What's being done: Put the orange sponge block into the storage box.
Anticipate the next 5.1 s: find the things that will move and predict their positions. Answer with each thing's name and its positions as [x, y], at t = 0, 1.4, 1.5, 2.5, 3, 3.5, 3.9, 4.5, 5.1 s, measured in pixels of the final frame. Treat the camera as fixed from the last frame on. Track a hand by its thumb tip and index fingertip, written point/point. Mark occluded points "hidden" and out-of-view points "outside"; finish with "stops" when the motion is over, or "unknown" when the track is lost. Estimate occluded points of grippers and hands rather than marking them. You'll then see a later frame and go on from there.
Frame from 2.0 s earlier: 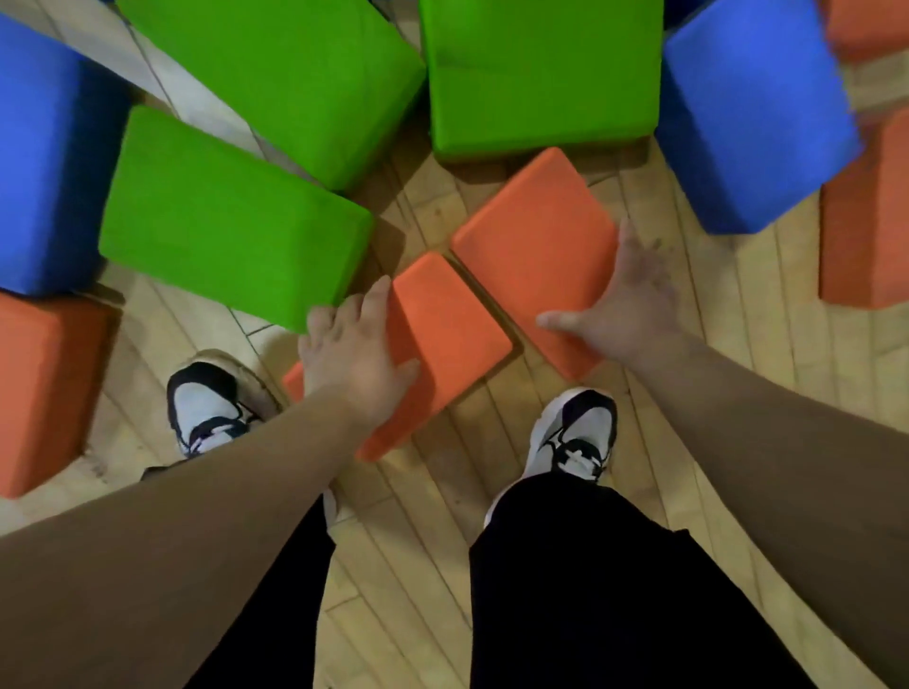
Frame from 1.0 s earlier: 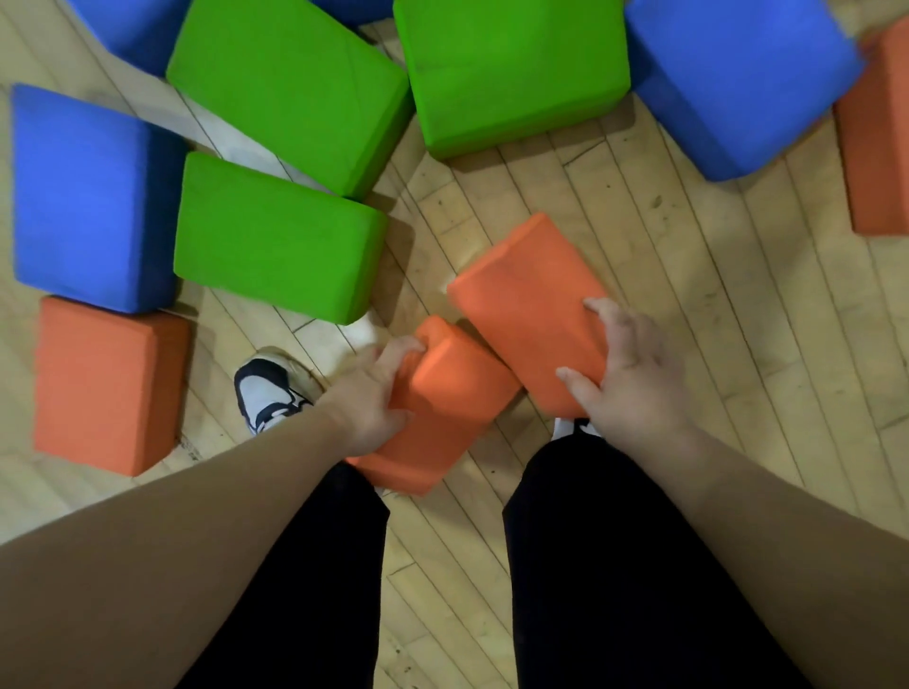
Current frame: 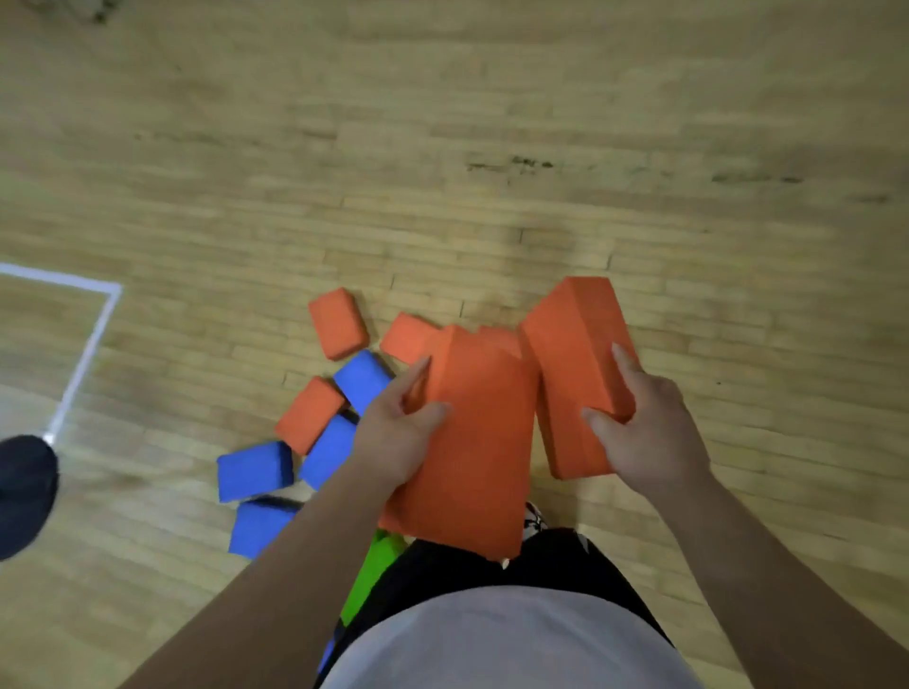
orange sponge block: [466, 438] outside outside outside outside outside outside outside outside
orange sponge block: [582, 376] outside outside outside outside outside outside outside outside
left hand: [446, 403]/[427, 357] outside outside outside outside outside outside outside outside
right hand: [585, 402]/[624, 339] outside outside outside outside outside outside outside outside

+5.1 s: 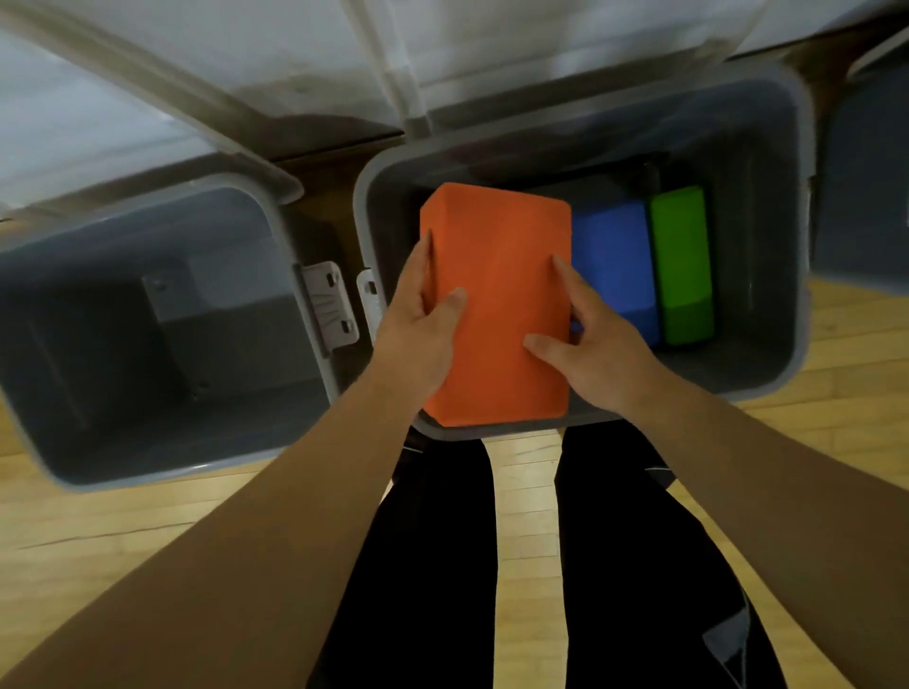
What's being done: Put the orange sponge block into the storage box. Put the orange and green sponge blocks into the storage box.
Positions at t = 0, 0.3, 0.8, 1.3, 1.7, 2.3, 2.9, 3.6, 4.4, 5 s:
orange sponge block: [504, 243] [500, 223] [500, 223] hidden hidden hidden hidden hidden hidden hidden
left hand: [457, 281]/[422, 230] [458, 323]/[437, 258] [463, 421]/[424, 349] unknown
right hand: [527, 336]/[559, 250] [513, 332]/[522, 260] [567, 432]/[605, 337] unknown

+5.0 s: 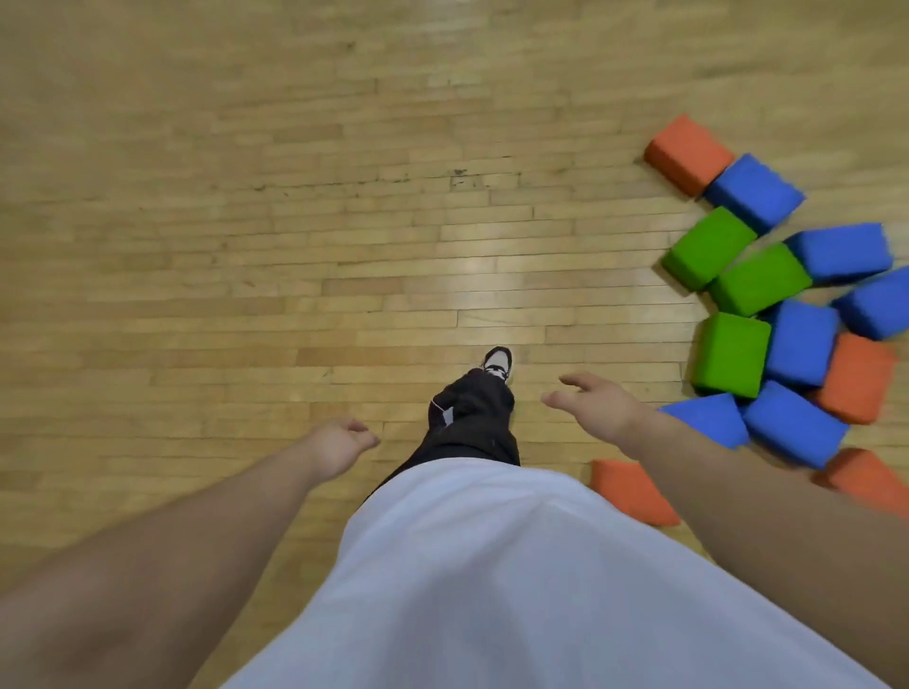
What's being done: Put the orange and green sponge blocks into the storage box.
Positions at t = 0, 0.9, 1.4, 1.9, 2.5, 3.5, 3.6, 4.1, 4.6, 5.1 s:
orange sponge block: [689, 153] [689, 153] [689, 153] [679, 167] [687, 157] outside outside outside outside hidden
green sponge block: [709, 247] [709, 247] [709, 247] [688, 231] [691, 216] outside [883, 62] [598, 85] [671, 534] outside
left hand: [380, 438]/[368, 435] [705, 49]/[680, 55] [777, 91]/[777, 89] [696, 163]/[723, 152] [708, 150]/[733, 144] outside outside outside unknown
right hand: [544, 393]/[558, 377] [869, 87]/[868, 110] [797, 162]/[814, 187] [697, 230]/[731, 244] [702, 208]/[723, 221] outside outside outside/[557, 3] unknown

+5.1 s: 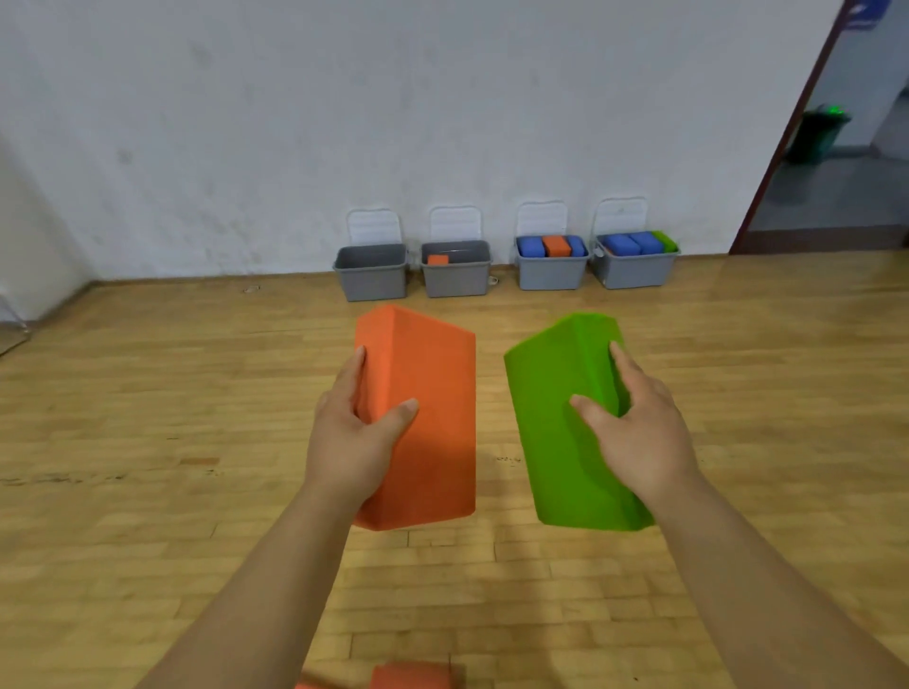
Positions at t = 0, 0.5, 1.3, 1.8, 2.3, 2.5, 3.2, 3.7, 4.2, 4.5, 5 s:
orange sponge block: [415, 418] [469, 279] [448, 195] [451, 181] [437, 177] [437, 172] [447, 195] [458, 248] [461, 271] stops
green sponge block: [577, 423] [559, 280] [507, 201] [503, 192] [482, 186] [481, 182] [482, 208] [482, 250] [481, 263] stops
left hand: [411, 396]/[352, 342] [469, 263]/[429, 237] [447, 182]/[424, 170] [450, 171]/[432, 163] [435, 167]/[418, 164] [435, 162]/[421, 160] [445, 185]/[433, 185] [458, 237]/[447, 241] [458, 263]/[449, 263] [457, 251]/[450, 254] [436, 195]/[430, 202]
right hand: [575, 389]/[621, 335] [556, 255]/[580, 227] [504, 183]/[518, 167] [499, 175]/[509, 165] [477, 171]/[485, 164] [476, 167]/[485, 161] [477, 193]/[485, 189] [477, 238]/[485, 232] [473, 252]/[480, 246] [471, 245]/[477, 243] [459, 192]/[471, 202]

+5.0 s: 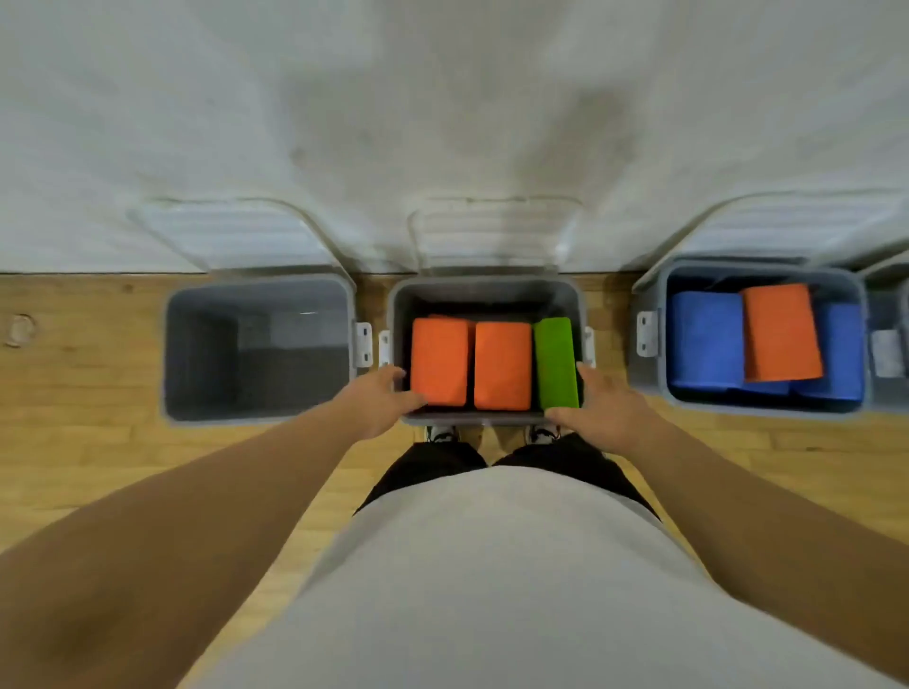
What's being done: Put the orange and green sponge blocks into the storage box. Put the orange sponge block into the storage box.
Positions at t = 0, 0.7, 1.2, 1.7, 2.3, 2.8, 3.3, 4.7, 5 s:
left hand: [426, 393]/[401, 371] [496, 506]/[463, 494] outside outside outside outside outside outside outside
right hand: [536, 409]/[574, 366] [618, 397]/[619, 339] outside outside outside outside outside outside outside

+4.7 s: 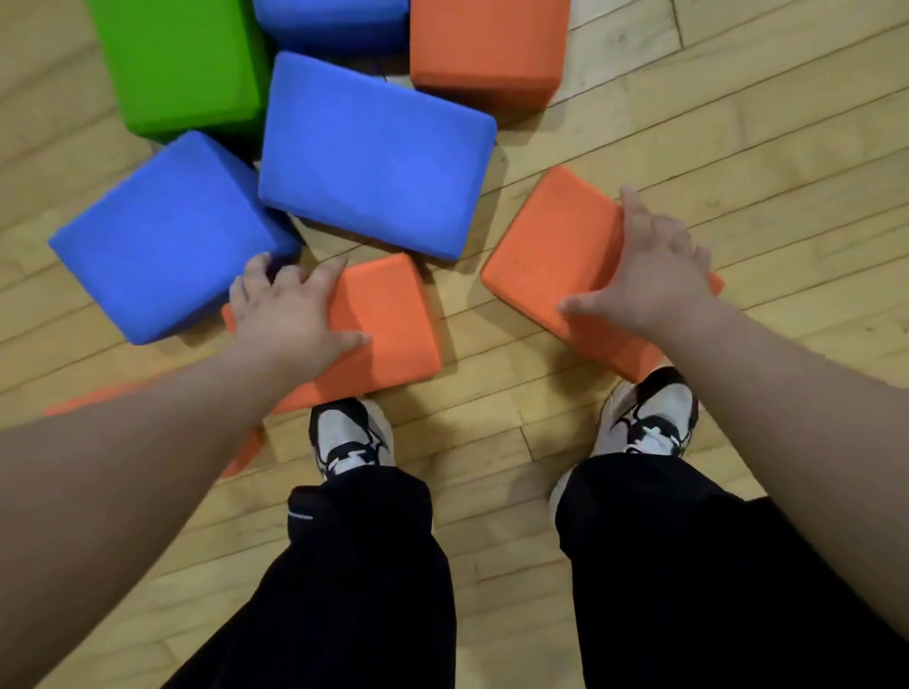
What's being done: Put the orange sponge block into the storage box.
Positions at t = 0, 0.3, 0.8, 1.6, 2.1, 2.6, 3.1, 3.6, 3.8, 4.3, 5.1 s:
orange sponge block: [348, 331] [351, 350] [411, 404] hidden hidden hidden hidden hidden hidden hidden outside
orange sponge block: [589, 270] [542, 336] [603, 419] hidden hidden hidden hidden hidden hidden hidden outside
left hand: [370, 336]/[339, 259] [353, 372]/[377, 286] [436, 426]/[446, 316] unknown
right hand: [557, 307]/[633, 190] [558, 359]/[586, 261] [608, 424]/[658, 333] unknown

